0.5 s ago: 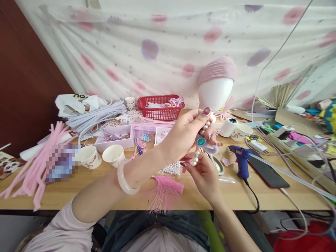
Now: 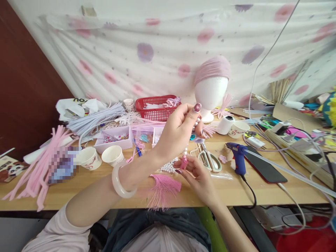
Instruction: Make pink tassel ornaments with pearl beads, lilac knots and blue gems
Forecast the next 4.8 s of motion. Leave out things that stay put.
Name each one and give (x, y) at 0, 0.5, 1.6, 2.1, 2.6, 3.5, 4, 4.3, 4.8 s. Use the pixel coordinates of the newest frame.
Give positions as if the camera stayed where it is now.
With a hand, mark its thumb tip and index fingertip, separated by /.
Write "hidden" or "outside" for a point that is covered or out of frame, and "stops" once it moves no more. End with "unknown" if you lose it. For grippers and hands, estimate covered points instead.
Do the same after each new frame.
pink tassel ornament with pearls, lilac knot and blue gem: (186, 149) (188, 151) (161, 166) (153, 168) (151, 166) (153, 174) (159, 163) (163, 158) (163, 152)
left hand: (200, 104)/(198, 118) (207, 113)/(204, 126) (152, 155)/(151, 161) (148, 161)/(149, 166) (146, 158)/(150, 165) (150, 160)/(150, 168) unknown
right hand: (179, 169)/(179, 160) (180, 169)/(178, 164) (177, 171)/(179, 180) unknown

